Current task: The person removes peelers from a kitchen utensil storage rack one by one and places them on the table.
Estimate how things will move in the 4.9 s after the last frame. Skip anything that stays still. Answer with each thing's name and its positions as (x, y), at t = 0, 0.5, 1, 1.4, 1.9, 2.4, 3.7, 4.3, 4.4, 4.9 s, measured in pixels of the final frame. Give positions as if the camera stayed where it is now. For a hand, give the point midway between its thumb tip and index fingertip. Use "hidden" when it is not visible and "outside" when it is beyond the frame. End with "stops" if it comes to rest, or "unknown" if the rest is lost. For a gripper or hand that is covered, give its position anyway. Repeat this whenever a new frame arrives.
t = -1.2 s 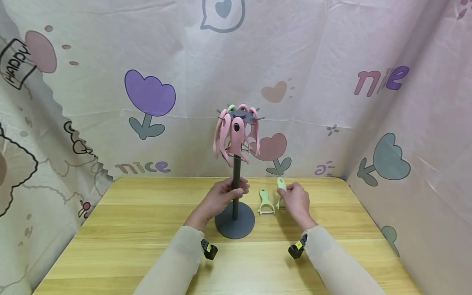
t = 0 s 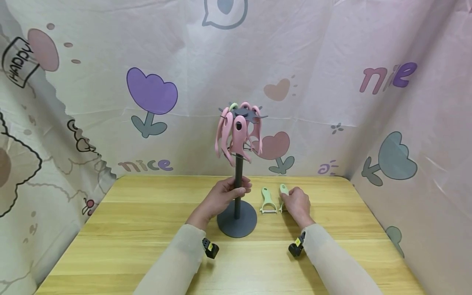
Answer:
pink peeler: (240, 138) (240, 138) (240, 138) (240, 138) (240, 138) (237, 135) (237, 136) (255, 133) stops

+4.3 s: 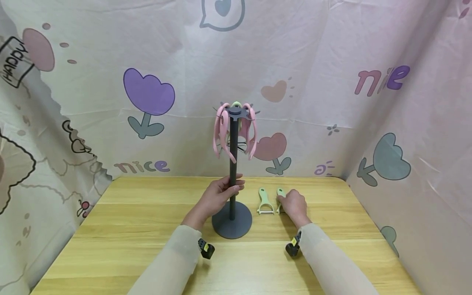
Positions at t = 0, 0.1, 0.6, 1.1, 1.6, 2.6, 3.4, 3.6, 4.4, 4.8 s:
right hand: (279, 202) (279, 202) (279, 202) (279, 202) (278, 203) (272, 177) (250, 139) (247, 138) stops

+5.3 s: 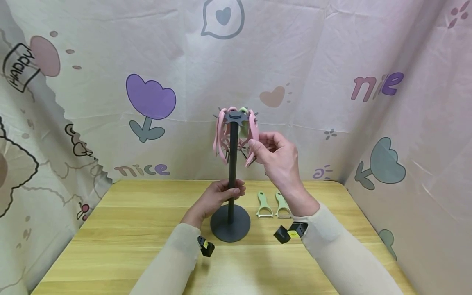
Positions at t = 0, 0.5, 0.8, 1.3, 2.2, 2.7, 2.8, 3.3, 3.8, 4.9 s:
pink peeler: (254, 138) (256, 138) (257, 138) (259, 140) (272, 149) (277, 158) (278, 159) (285, 172) (291, 184) (300, 202)
right hand: (249, 139) (250, 140) (252, 140) (254, 140) (265, 150) (271, 159) (273, 160) (281, 172) (288, 184) (297, 202)

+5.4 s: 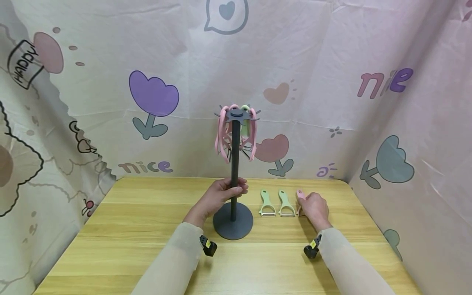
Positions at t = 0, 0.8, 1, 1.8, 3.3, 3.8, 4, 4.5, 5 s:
pink peeler: (254, 134) (253, 136) (251, 137) (247, 138) (242, 138) stops
right hand: (300, 203) (299, 204) (299, 205) (299, 205) (297, 202) (287, 181) (277, 174) (258, 154) (240, 142)

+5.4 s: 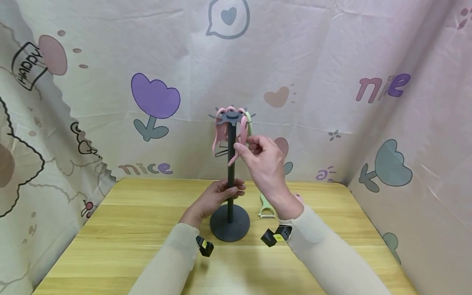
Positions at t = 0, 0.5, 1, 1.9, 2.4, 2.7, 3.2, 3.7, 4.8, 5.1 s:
pink peeler: (243, 140) (243, 140) (245, 141) (247, 141) (248, 141) (248, 141) (248, 140) (249, 139) (252, 140) (255, 140)
right hand: (235, 145) (235, 144) (237, 145) (240, 145) (241, 145) (242, 144) (242, 144) (242, 144) (244, 143) (247, 143)

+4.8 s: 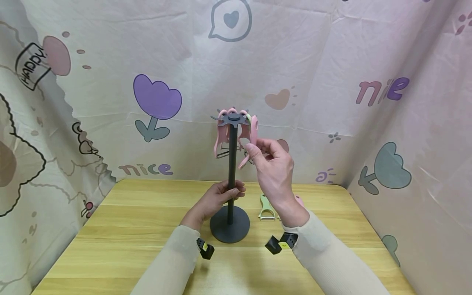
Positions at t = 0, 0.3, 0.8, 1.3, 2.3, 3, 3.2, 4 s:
pink peeler: (253, 141) (256, 142) (258, 146) (259, 151) (265, 158) (270, 166) (272, 170) (282, 181)
right hand: (245, 144) (248, 144) (249, 148) (250, 154) (258, 160) (263, 169) (266, 173) (277, 183)

